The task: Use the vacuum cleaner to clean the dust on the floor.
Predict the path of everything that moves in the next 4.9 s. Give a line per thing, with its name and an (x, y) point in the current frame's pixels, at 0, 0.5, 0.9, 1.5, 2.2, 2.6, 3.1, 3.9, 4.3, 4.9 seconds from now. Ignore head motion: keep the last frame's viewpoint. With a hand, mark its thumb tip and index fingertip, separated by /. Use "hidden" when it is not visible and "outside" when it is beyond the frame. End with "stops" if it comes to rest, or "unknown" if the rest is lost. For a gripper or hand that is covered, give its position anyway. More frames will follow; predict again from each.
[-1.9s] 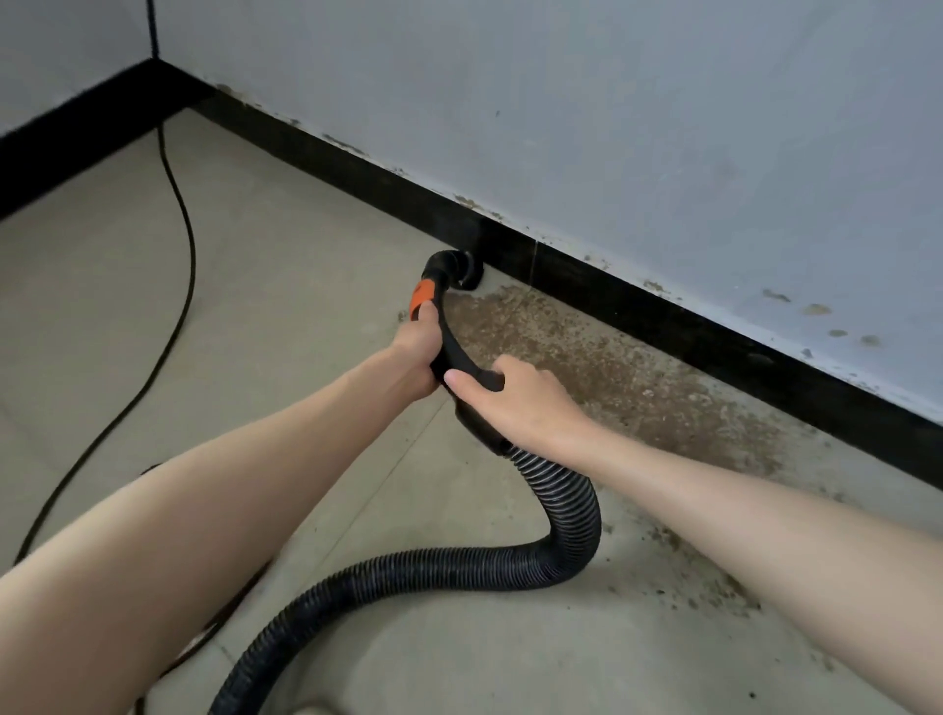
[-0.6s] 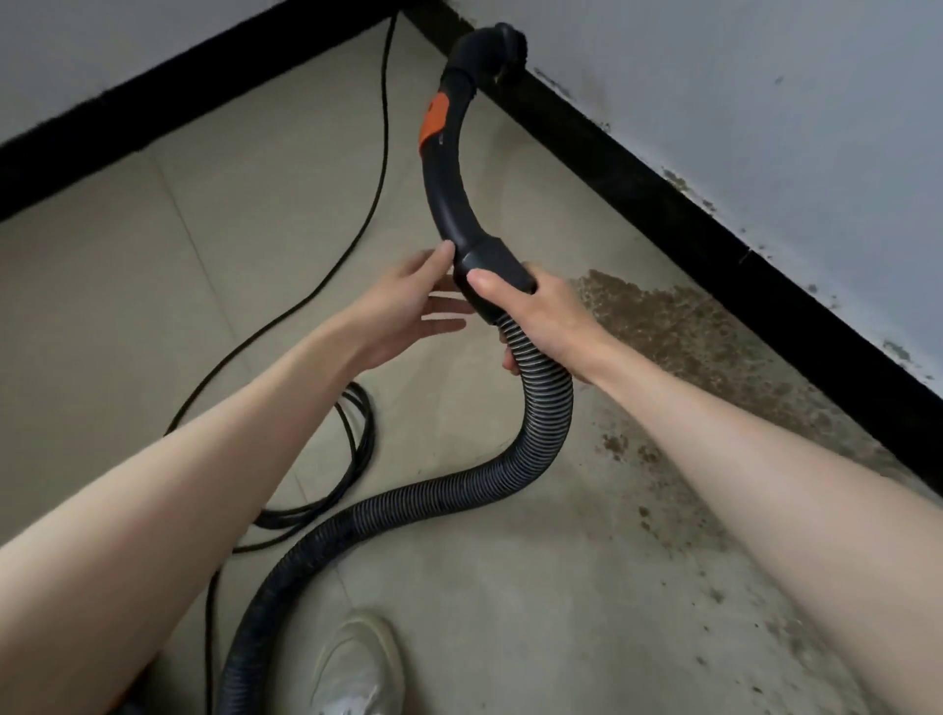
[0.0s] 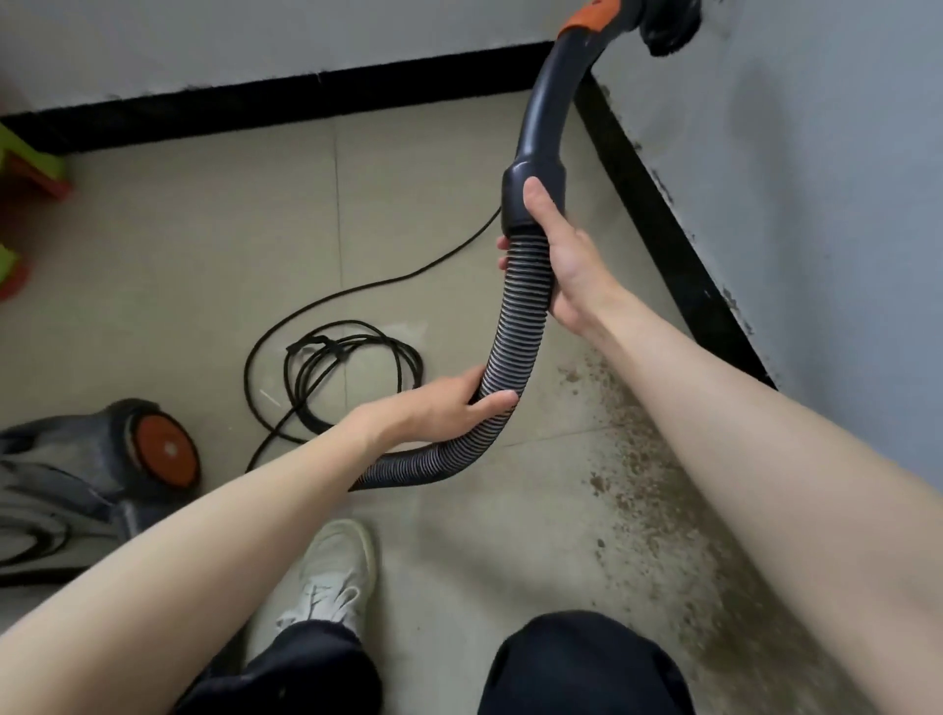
black vacuum hose handle with orange collar and brush nozzle: (539, 140) (406, 261) (418, 354) (431, 461) (464, 490) (496, 448) (535, 463) (619, 423) (621, 442) (642, 527)
left hand: (515, 393)/(508, 376) (441, 503)/(428, 495) (386, 336)/(400, 354) (426, 388)/(421, 402) (463, 415)/(445, 425) (505, 376)/(488, 385) (533, 392)/(518, 403) (639, 361)/(626, 373) (654, 386)/(639, 398) (683, 470)/(660, 472)
right hand: (520, 188)/(506, 216) (395, 325)/(396, 326) (398, 426)/(419, 407) (436, 506)/(454, 514) (481, 536)/(490, 569) (502, 487)/(509, 526) (550, 503)/(566, 544) (630, 456)/(627, 496) (627, 476)/(614, 518) (638, 574)/(623, 623)

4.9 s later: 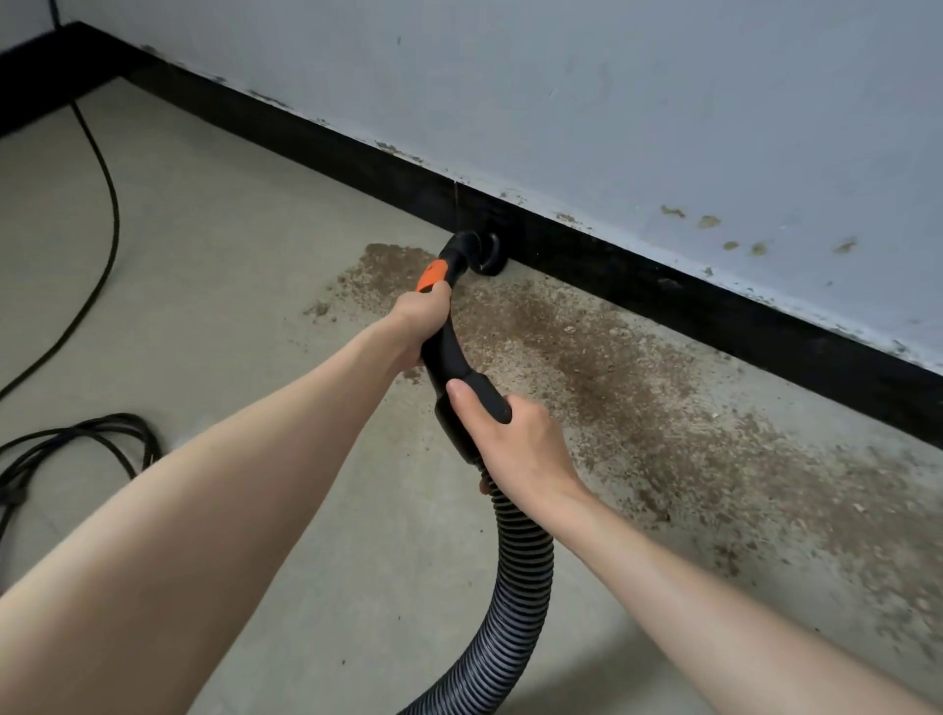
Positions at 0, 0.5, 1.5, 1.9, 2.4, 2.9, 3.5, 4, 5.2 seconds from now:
black vacuum hose handle with orange collar and brush nozzle: (443, 354) (308, 377) (327, 462) (351, 408) (388, 336) (382, 350) (418, 381) (454, 392) (342, 493)
left hand: (445, 287)/(439, 311) (272, 296)/(281, 321) (265, 392)/(269, 417) (305, 346)/(305, 368) (355, 273)/(352, 297) (370, 276)/(367, 298) (422, 302)/(418, 328) (462, 313)/(457, 337) (280, 423)/(288, 440)
right hand: (451, 380)/(479, 434) (321, 400)/(372, 437) (354, 477)/(411, 507) (383, 425)/(437, 460) (411, 347)/(452, 389) (392, 365)/(432, 420) (418, 415)/(450, 476) (452, 427)/(481, 489) (368, 521)/(436, 561)

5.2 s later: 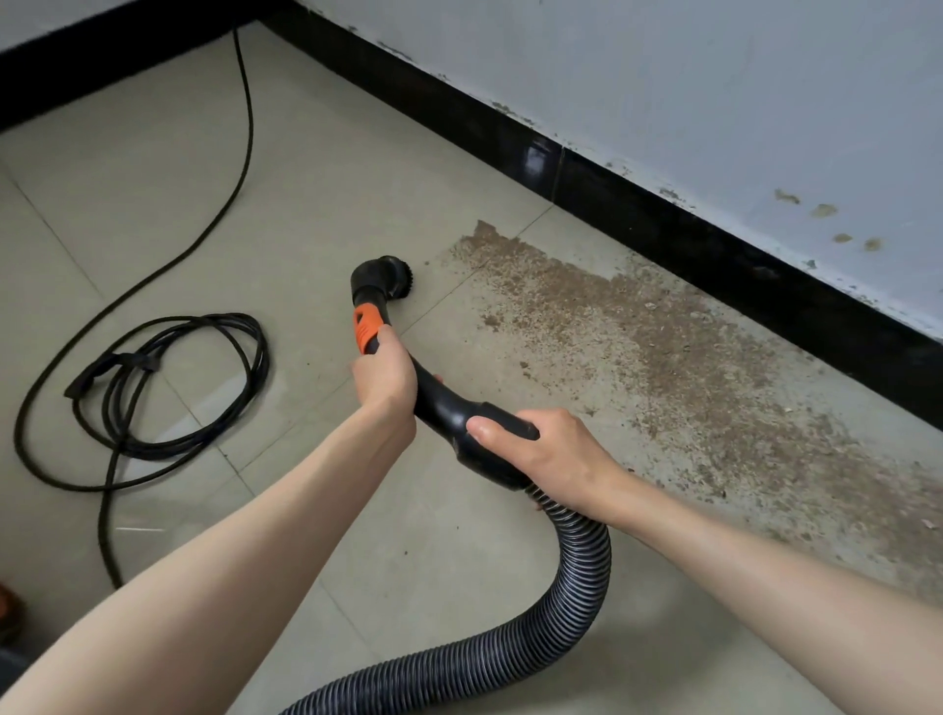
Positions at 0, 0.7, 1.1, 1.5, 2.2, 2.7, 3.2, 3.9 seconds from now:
black vacuum hose handle with orange collar and brush nozzle: (435, 401) (478, 338) (450, 308) (444, 300) (500, 344) (537, 370) (480, 358) (409, 456)
left hand: (386, 335)/(384, 355) (450, 272)/(449, 294) (443, 244)/(437, 264) (446, 239)/(439, 253) (506, 273)/(497, 294) (550, 295)/(535, 312) (482, 266)/(471, 298) (350, 359)/(357, 389)
right hand: (465, 419)/(518, 466) (502, 356)/(545, 395) (462, 325)/(492, 381) (452, 317)/(483, 374) (507, 372)/(533, 432) (540, 403)/(555, 460) (485, 395)/(518, 441) (456, 500)/(508, 540)

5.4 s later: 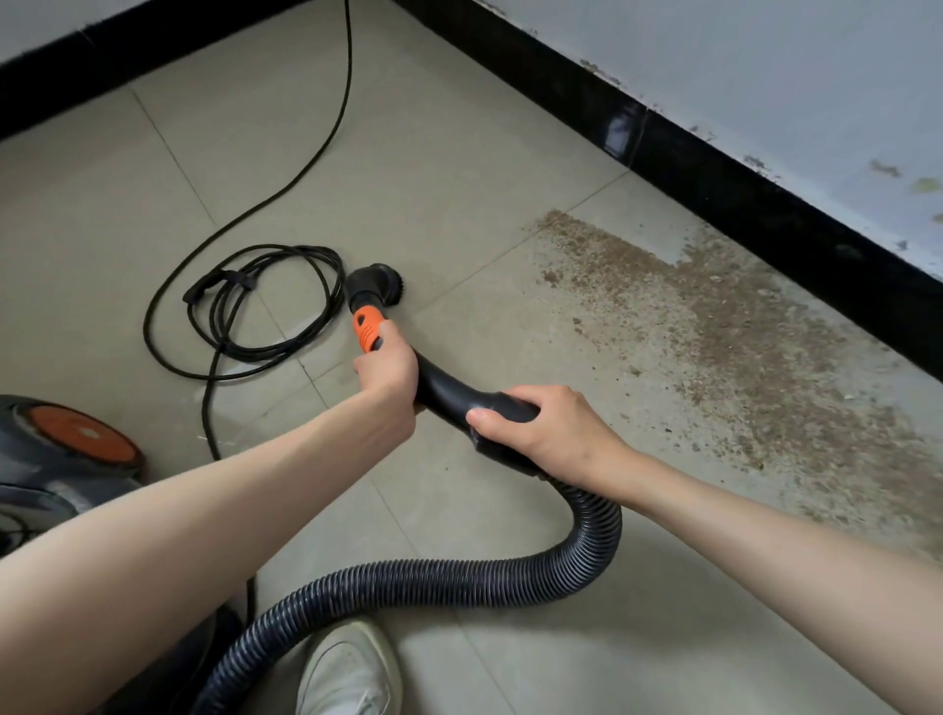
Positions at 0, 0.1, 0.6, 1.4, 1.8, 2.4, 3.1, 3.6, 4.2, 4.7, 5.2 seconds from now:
black vacuum hose handle with orange collar and brush nozzle: (436, 389) (438, 391) (483, 381) (509, 311) (530, 314) (573, 343) (571, 343) (470, 298) (490, 309) (535, 342) (509, 320)
left hand: (386, 322)/(385, 353) (391, 322)/(395, 353) (451, 312)/(452, 339) (512, 228)/(509, 271) (538, 229)/(535, 268) (593, 260)/(587, 293) (596, 258)/(582, 290) (494, 211)/(482, 258) (518, 231)/(505, 274) (576, 258)/(556, 293) (533, 239)/(522, 276)
right hand: (468, 413)/(478, 427) (470, 420)/(487, 435) (506, 417)/(529, 456) (514, 353)/(534, 391) (534, 353)/(546, 397) (577, 382)/(570, 426) (571, 382)/(566, 420) (470, 335)/(476, 384) (488, 341)/(487, 391) (527, 373)/(520, 420) (511, 352)/(507, 400)

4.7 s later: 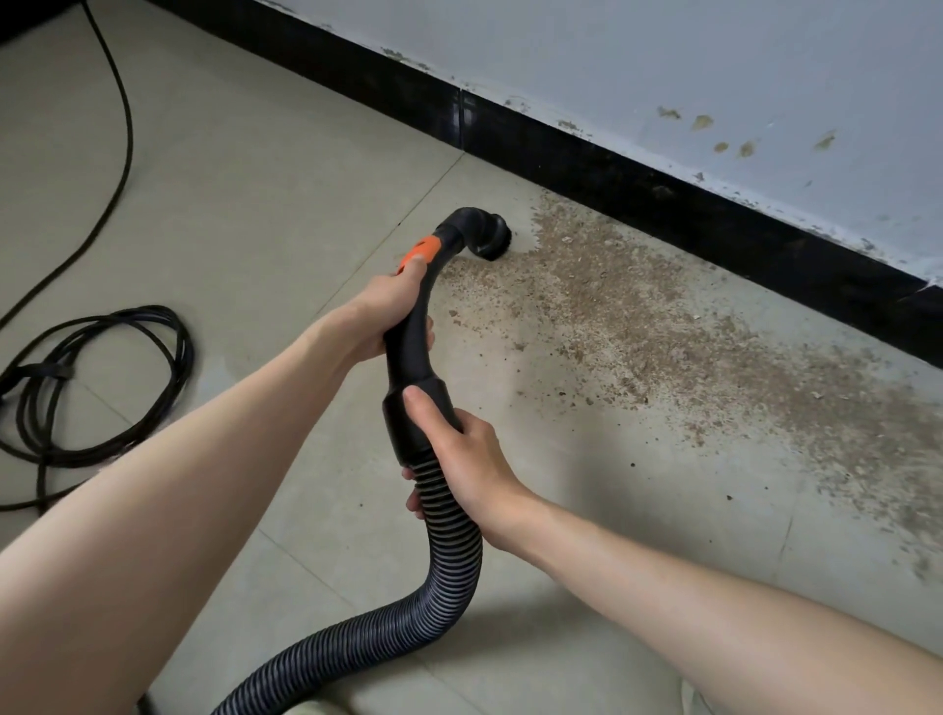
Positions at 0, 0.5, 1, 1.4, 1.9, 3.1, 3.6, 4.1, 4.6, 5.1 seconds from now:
black vacuum hose handle with orange collar and brush nozzle: (407, 351) (374, 336) (422, 300) (450, 332) (419, 260) (485, 284) (323, 325) (287, 349) (300, 361) (303, 361)
left hand: (426, 254)/(420, 293) (377, 245)/(380, 285) (425, 213)/(426, 254) (461, 240)/(455, 271) (411, 177)/(412, 221) (484, 196)/(479, 236) (319, 228)/(327, 272) (276, 241)/(288, 282) (311, 271)/(316, 293) (317, 236)/(342, 284)
right hand: (400, 389)/(410, 437) (379, 371)/(392, 421) (425, 329)/(436, 379) (451, 367)/(460, 417) (426, 279)/(445, 328) (495, 314)/(503, 362) (326, 364)/(348, 414) (301, 432)/(344, 442) (287, 487)/(299, 479) (272, 503)/(287, 491)

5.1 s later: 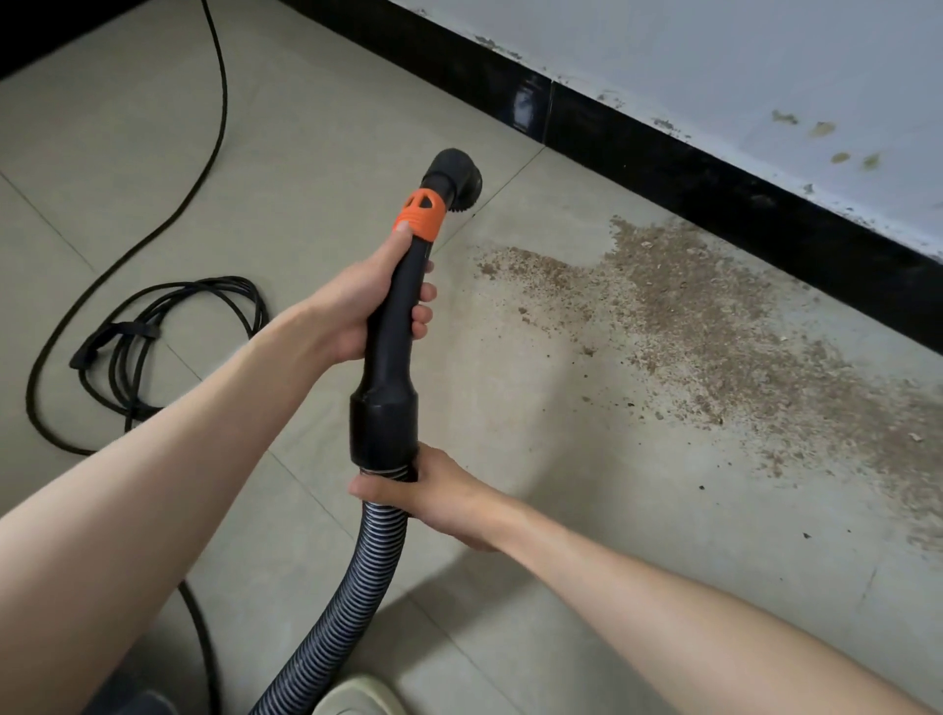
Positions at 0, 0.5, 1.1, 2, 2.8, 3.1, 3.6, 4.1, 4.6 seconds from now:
black vacuum hose handle with orange collar and brush nozzle: (387, 346) (418, 382) (409, 422) (396, 383) (452, 393) (462, 401) (410, 394) (370, 400) (395, 406)
left hand: (412, 223)/(429, 273) (455, 296)/(458, 328) (461, 335)/(448, 363) (438, 280)/(441, 330) (507, 299)/(500, 346) (525, 307)/(513, 355) (464, 294)/(458, 342) (420, 296)/(417, 350) (457, 301)/(448, 357)
right hand: (347, 482)/(362, 472) (498, 314)/(485, 336) (458, 284)/(457, 296) (445, 253)/(446, 266) (515, 271)/(510, 286) (534, 279)/(531, 296) (476, 265)/(471, 282) (432, 269)/(431, 285) (468, 274)/(463, 292)

